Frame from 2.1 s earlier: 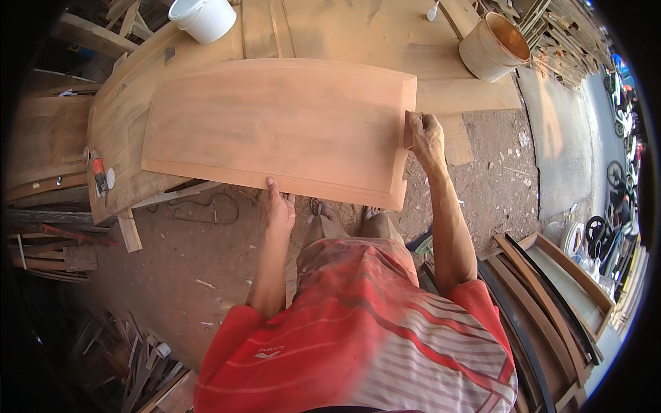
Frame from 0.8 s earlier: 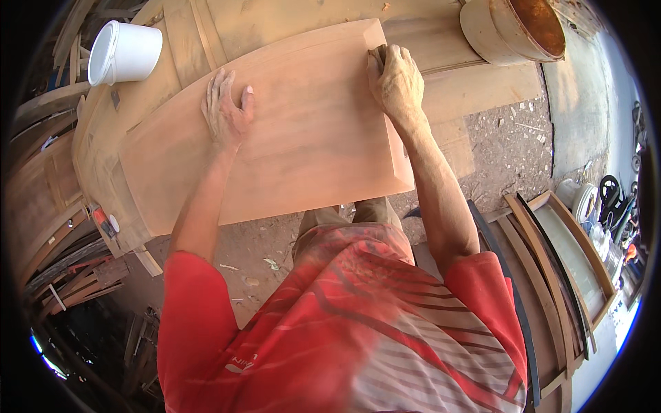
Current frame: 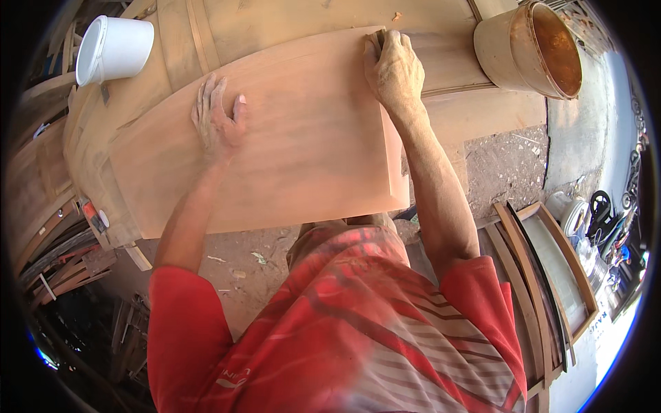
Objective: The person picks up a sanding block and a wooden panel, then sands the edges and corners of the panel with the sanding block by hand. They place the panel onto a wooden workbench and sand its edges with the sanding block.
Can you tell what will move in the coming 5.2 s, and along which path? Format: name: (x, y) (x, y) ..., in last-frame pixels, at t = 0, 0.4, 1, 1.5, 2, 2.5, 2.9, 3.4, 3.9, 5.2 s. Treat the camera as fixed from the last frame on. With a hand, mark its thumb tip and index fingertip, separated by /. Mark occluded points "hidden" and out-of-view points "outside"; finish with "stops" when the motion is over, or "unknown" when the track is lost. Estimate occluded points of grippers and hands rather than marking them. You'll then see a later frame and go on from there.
sanding block: (376, 41) (380, 35) (380, 35) (383, 48) (385, 89) (382, 90) (383, 81) (384, 35) (389, 41) (403, 176)
right hand: (374, 53)/(386, 57) (371, 45)/(387, 50) (376, 43)/(386, 47) (379, 52)/(394, 64) (385, 83)/(393, 87) (375, 81)/(390, 82) (374, 71)/(386, 74) (376, 42)/(390, 45) (382, 51)/(392, 52) (391, 160)/(398, 155)

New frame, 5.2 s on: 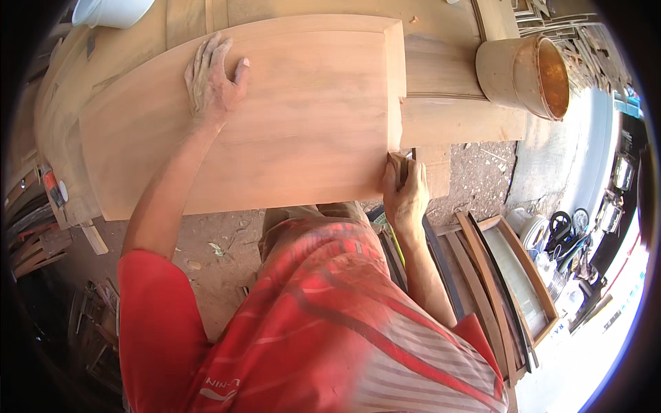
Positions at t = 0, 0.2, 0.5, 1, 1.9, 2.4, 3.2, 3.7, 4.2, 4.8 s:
wooden panel: (254, 116) (256, 114) (259, 118) (224, 123) (223, 109) (218, 106) (208, 109) (152, 151) (124, 170) (118, 180)
sanding block: (399, 167) (402, 51) (403, 109) (392, 238) (339, 235) (286, 207) (226, 193) (146, 205) (112, 209) (123, 214)
left hand: (239, 61)/(226, 40) (246, 59)/(233, 38) (245, 59)/(233, 37) (258, 59)/(237, 36) (114, 174)/(101, 175) (127, 199)/(112, 215) (124, 203)/(118, 214) (118, 211)/(120, 204) (116, 203)/(122, 196) (116, 218)/(121, 194)
right hand: (389, 150)/(396, 146) (394, 53)/(406, 58) (393, 109)/(405, 108) (391, 230)/(393, 237) (338, 230)/(350, 236) (283, 213)/(299, 202) (231, 193)/(218, 185) (149, 208)/(145, 202) (116, 215)/(113, 205) (125, 219)/(120, 210)

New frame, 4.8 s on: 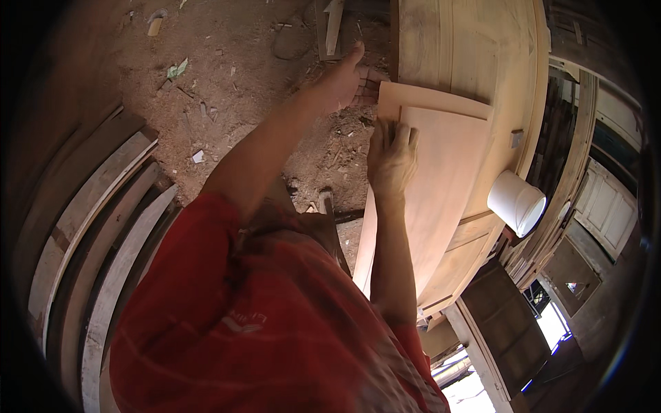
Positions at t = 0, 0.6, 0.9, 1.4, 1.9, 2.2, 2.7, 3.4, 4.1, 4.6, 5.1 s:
wooden panel: (432, 186) (430, 186) (435, 191) (429, 195) (413, 199) (416, 211) (424, 203) (417, 218) (412, 214) (406, 233) (387, 252)
sanding block: (388, 128) (388, 137) (402, 99) (394, 133) (355, 280) (382, 192) (380, 152) (370, 232) (371, 221) (361, 272) (349, 309)
left hand: (359, 41)/(386, 79) (368, 53)/(387, 79) (393, 72)/(392, 79) (395, 67)/(385, 68) (384, 78)/(383, 59) (377, 81)/(378, 57) (396, 75)/(393, 66) (392, 96)/(372, 89) (386, 133)/(378, 121) (369, 146)/(367, 143) (363, 191)/(363, 174)
right hand: (376, 117)/(393, 119) (378, 126)/(394, 126) (389, 107)/(405, 109) (383, 136)/(400, 137) (353, 278)/(361, 279) (367, 197)/(377, 200) (367, 162)/(378, 163) (362, 236)/(370, 238) (366, 221)/(376, 223) (357, 264)/(363, 266) (345, 305)/(353, 306)

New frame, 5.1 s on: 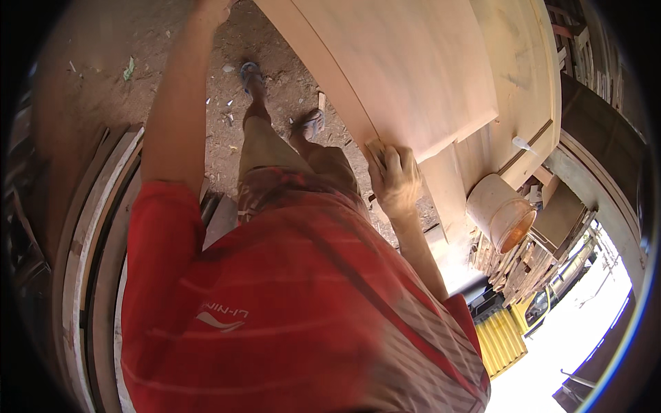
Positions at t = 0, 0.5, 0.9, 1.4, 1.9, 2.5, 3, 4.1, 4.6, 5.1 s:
wooden panel: (387, 36) (402, 55) (396, 49) (391, 20) outside outside (395, 25) outside (362, 16) (356, 40)
sanding block: (377, 152) (384, 164) (369, 138) (363, 121) outside (350, 133) (379, 173) (300, 9) (342, 96) (383, 165)
right hand: (368, 148)/(379, 139) (376, 164)/(387, 162) (364, 143)/(375, 141) (354, 122)/(368, 120) outside (341, 125)/(348, 120) (369, 166)/(378, 159) (295, 20)/(306, 11) (335, 103)/(347, 96) (370, 156)/(381, 155)

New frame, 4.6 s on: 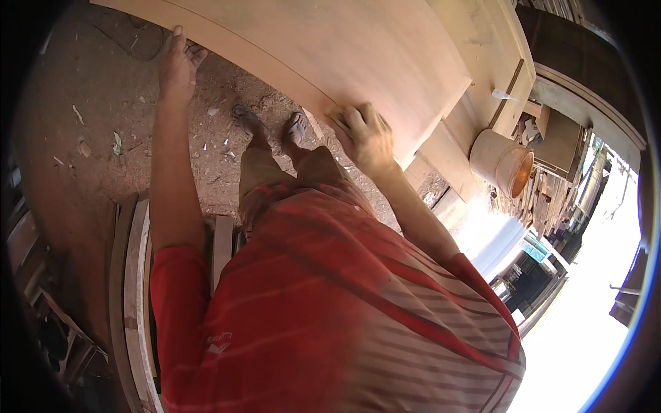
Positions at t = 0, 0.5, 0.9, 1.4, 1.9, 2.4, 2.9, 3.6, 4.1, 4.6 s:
wooden panel: (330, 36) (330, 55) (329, 50) outside outside outside outside outside (345, 10) (308, 23)
sanding block: (340, 118) (390, 163) (377, 151) (239, 37) outside outside outside (161, 3) (243, 62) (402, 198)
left hand: (180, 27)/(187, 24) (178, 21)/(182, 23) (176, 25)/(187, 26) (200, 26)/(218, 36) outside outside outside outside outside outside
right hand: (335, 125)/(344, 117) (377, 159)/(385, 156) (369, 152)/(379, 149) (235, 46)/(246, 33) (159, 1)/outside outside outside (165, 14)/(165, 6) (249, 71)/(252, 62) (409, 190)/(401, 197)

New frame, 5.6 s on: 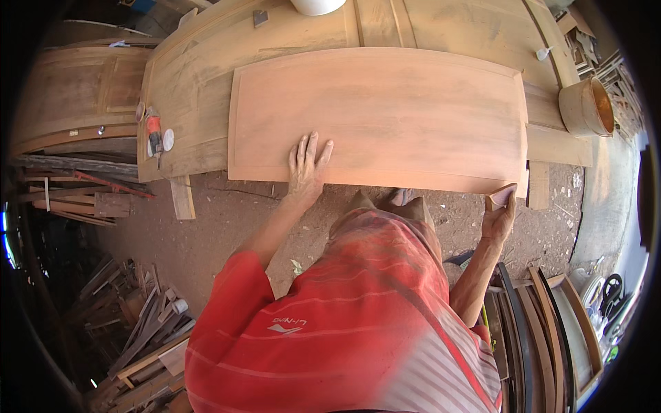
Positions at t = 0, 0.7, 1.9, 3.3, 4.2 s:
wooden panel: (380, 116) (431, 32) (360, 44) (387, 125) (404, 121)
sanding block: (502, 195) (559, 129) (571, 96) (526, 162) (502, 125)
left hand: (319, 167)/(330, 141) (256, 35)/(253, 18) (187, 39)/(193, 64) (287, 74)/(270, 70) (391, 63)/(375, 49)
right hand: (515, 193)/(511, 183) (572, 128)/(566, 117) (572, 73)/(567, 79) (520, 155)/(527, 158) (499, 118)/(503, 115)

